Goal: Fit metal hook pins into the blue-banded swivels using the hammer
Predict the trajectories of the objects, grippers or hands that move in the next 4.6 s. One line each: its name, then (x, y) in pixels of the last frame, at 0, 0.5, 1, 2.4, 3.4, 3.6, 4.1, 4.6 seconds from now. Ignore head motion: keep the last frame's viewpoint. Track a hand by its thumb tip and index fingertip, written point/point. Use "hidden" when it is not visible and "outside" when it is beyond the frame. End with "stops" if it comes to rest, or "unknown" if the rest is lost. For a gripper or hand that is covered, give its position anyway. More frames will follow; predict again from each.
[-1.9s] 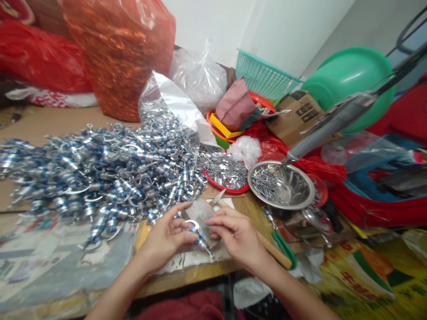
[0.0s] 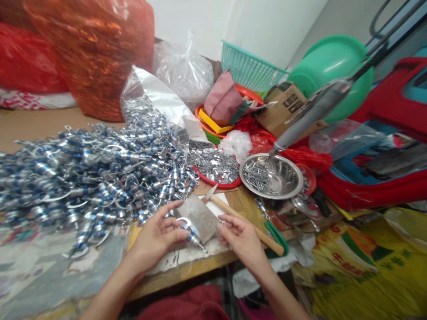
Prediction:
left hand: (192, 231)/(183, 204) (190, 231)/(182, 204) (190, 229)/(182, 204) (191, 229)/(192, 228) (192, 231)/(197, 231) (191, 231)/(192, 229) (195, 234)/(197, 230) (195, 236)/(186, 209)
right hand: (215, 228)/(215, 219) (202, 224)/(191, 224) (215, 227)/(200, 217) (222, 186)/(218, 184) (199, 228)/(200, 219) (205, 240)/(198, 234) (202, 240)/(196, 237) (221, 178)/(215, 177)

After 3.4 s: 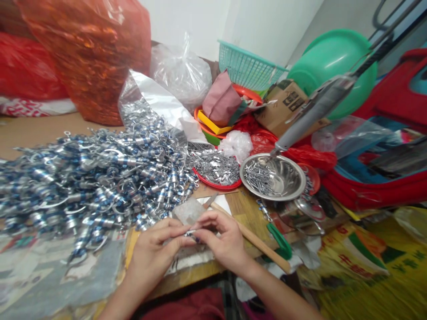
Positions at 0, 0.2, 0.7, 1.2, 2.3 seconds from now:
blue-banded metal swivel: (190, 234) (193, 235) (194, 240) (192, 246) (191, 239)
left hand: (191, 236)/(195, 235) (189, 236)/(190, 234) (193, 239)/(196, 234) (193, 241)/(185, 213) (193, 240)/(183, 209)
right hand: (197, 233)/(198, 223) (203, 245)/(196, 239) (201, 246)/(194, 242) (221, 179)/(216, 179) (209, 213)/(203, 217)

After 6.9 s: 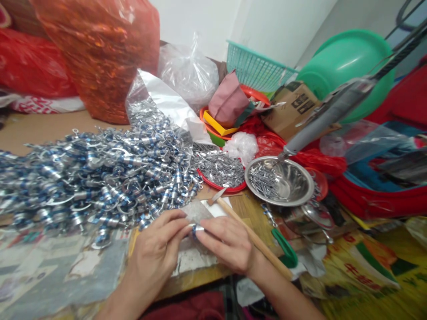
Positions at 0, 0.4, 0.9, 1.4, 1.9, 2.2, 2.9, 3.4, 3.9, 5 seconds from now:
blue-banded metal swivel: (195, 230) (196, 238) (197, 248) (195, 249) (198, 248) (196, 247) stops
left hand: (187, 228)/(193, 228) (189, 234)/(195, 237) (188, 243)/(195, 247) (193, 235)/(195, 229) (196, 236)/(183, 208) (195, 236)/(181, 205) (192, 240)/(181, 203) (191, 240)/(181, 203) (194, 238)/(183, 206) (192, 240)/(185, 208)
right hand: (209, 245)/(196, 238) (213, 244)/(199, 238) (213, 262)/(198, 256) (199, 257)/(195, 249) (225, 179)/(220, 178) (226, 181)/(218, 175) (199, 236)/(194, 240) (187, 231)/(182, 232) (204, 232)/(204, 215) (213, 248)/(194, 235)

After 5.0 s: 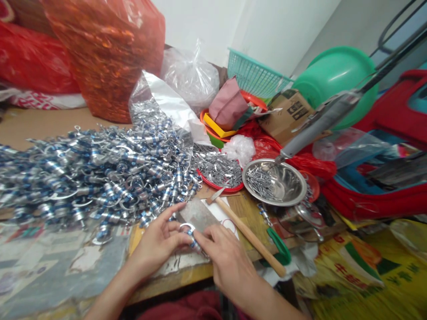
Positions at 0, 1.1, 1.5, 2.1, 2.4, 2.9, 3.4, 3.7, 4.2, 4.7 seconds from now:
wooden-handled hammer: (244, 230) (249, 248) (258, 235) stops
blue-banded metal swivel: (195, 242) (197, 244) (198, 236) (201, 233) (199, 232) (202, 232) (200, 232) (197, 235) (195, 240) (196, 241)
left hand: (194, 235)/(185, 206) (195, 235)/(187, 208) (191, 230)/(191, 234) (193, 231)/(198, 227) (194, 230)/(192, 213) (192, 230)/(195, 229) (197, 232)/(198, 225) (195, 231)/(188, 210) (192, 232)/(183, 212) (191, 231)/(178, 210)
right hand: (213, 243)/(195, 231) (244, 249)/(234, 227) (222, 188)/(219, 184) (226, 178)/(223, 176) (205, 211)/(200, 209) (204, 241)/(201, 226) (211, 239)/(198, 236) (216, 203)/(210, 201) (226, 177)/(219, 173) (197, 230)/(189, 232)

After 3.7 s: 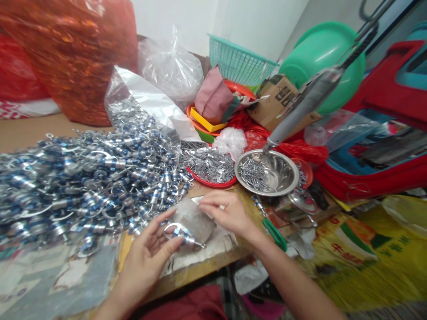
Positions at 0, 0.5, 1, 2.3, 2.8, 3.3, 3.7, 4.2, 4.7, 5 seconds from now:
wooden-handled hammer: (212, 195) (212, 195) (212, 195) (212, 195) (238, 224) (238, 255) (236, 227) (241, 236) stops
blue-banded metal swivel: (186, 237) (185, 243) (186, 243) (182, 239) (186, 243) (187, 243) (188, 237) (188, 233) (189, 228) (183, 228)
left hand: (183, 234)/(176, 212) (180, 235)/(171, 214) (179, 233)/(166, 213) (180, 234)/(167, 213) (181, 233)/(167, 213) (181, 233)/(164, 210) (180, 234)/(180, 234) (184, 234)/(186, 231) (186, 231)/(186, 219) (185, 230)/(188, 220)
right hand: (205, 201)/(199, 200) (216, 173)/(209, 170) (187, 231)/(178, 234) (185, 229)/(174, 216) (233, 226)/(231, 220) (239, 259)/(217, 239) (226, 214)/(220, 207) (212, 174)/(209, 174) (195, 213)/(191, 219) (195, 225)/(182, 231)

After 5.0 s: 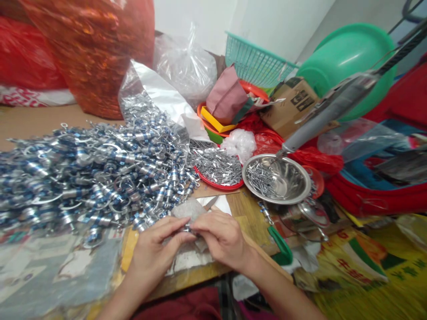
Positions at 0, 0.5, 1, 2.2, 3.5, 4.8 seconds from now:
wooden-handled hammer: (252, 244) (252, 244) (252, 244) (252, 244) (252, 244) (239, 233)
blue-banded metal swivel: (189, 229) (191, 231) (193, 234) (188, 249) (190, 244) (193, 245)
left hand: (191, 232)/(194, 222) (190, 232)/(196, 231) (185, 230)/(188, 229) (185, 238)/(189, 240) (190, 242)/(177, 223) (190, 241)/(178, 223)
right hand: (202, 228)/(188, 232) (196, 227)/(195, 221) (199, 243)/(197, 231) (209, 252)/(191, 249) (205, 203)/(200, 203) (231, 223)/(232, 211)

